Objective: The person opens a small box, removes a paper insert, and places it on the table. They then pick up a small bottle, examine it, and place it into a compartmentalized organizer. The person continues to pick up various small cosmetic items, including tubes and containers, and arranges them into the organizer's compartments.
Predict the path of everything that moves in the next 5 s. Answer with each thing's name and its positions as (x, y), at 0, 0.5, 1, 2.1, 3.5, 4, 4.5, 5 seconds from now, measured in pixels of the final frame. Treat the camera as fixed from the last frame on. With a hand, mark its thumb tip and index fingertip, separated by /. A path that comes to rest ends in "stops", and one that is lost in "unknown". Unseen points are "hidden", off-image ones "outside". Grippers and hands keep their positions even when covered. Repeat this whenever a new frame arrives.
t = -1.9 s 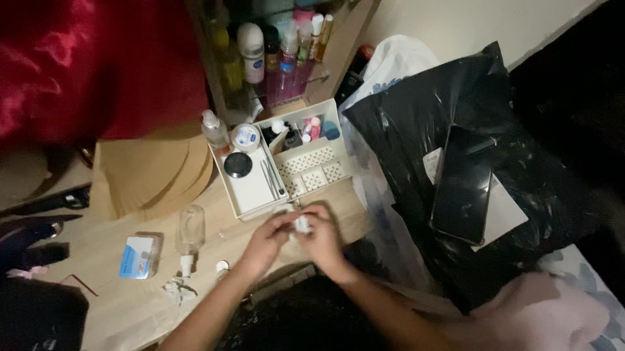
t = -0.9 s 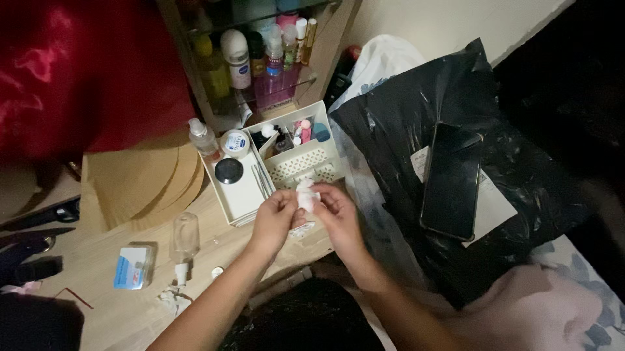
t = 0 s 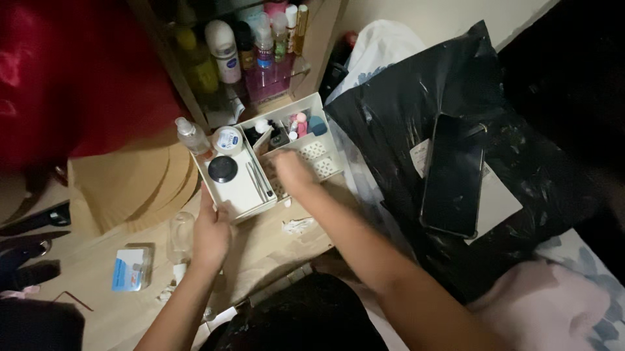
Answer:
white crumpled wipe: (276, 162) (276, 164) hidden hidden hidden (320, 146) stops
left hand: (226, 206)/(205, 180) (227, 206)/(210, 180) (226, 199)/(207, 177) (229, 200)/(210, 173) stops
right hand: (281, 164)/(281, 165) (286, 176)/(281, 171) (283, 174)/(274, 163) (314, 159)/(318, 149) (287, 182)/(278, 173) (299, 168)/(293, 162) (297, 161)/(298, 156) (302, 165)/(301, 158)

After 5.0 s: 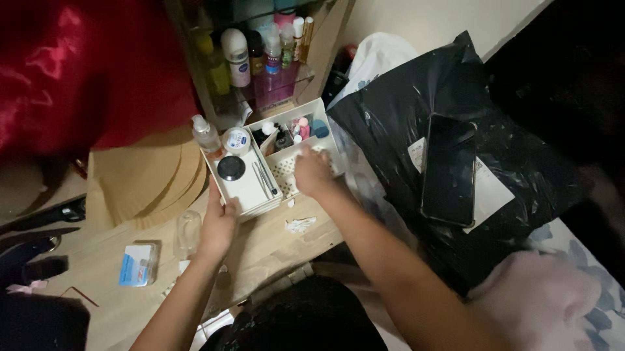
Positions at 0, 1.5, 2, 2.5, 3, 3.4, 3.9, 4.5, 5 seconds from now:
white crumpled wipe: (319, 151) hidden hidden (304, 180) (298, 176) (324, 168) (323, 167) hidden hidden
right hand: (301, 167)/(300, 160) (309, 161)/(314, 152) (299, 173)/(296, 172) (295, 207)/(293, 199) (288, 210)/(287, 202) (313, 193)/(309, 186) (309, 195)/(307, 182) (317, 189)/(323, 173) (323, 187)/(328, 172)

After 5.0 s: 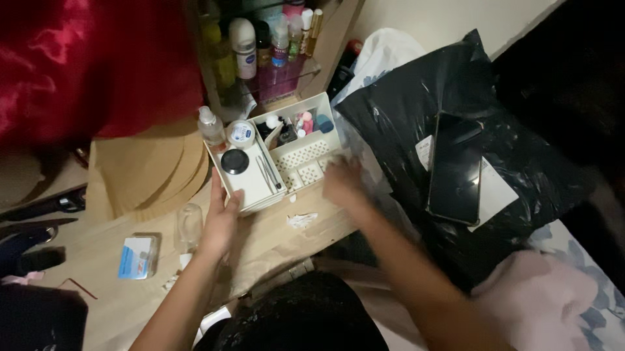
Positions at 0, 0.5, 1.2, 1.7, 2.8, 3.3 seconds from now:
right hand: (328, 182)/(334, 167) (277, 180)/(267, 167) (283, 173)/(284, 161) (312, 160)/(314, 153) (280, 180)/(269, 165) (287, 170)/(283, 166)

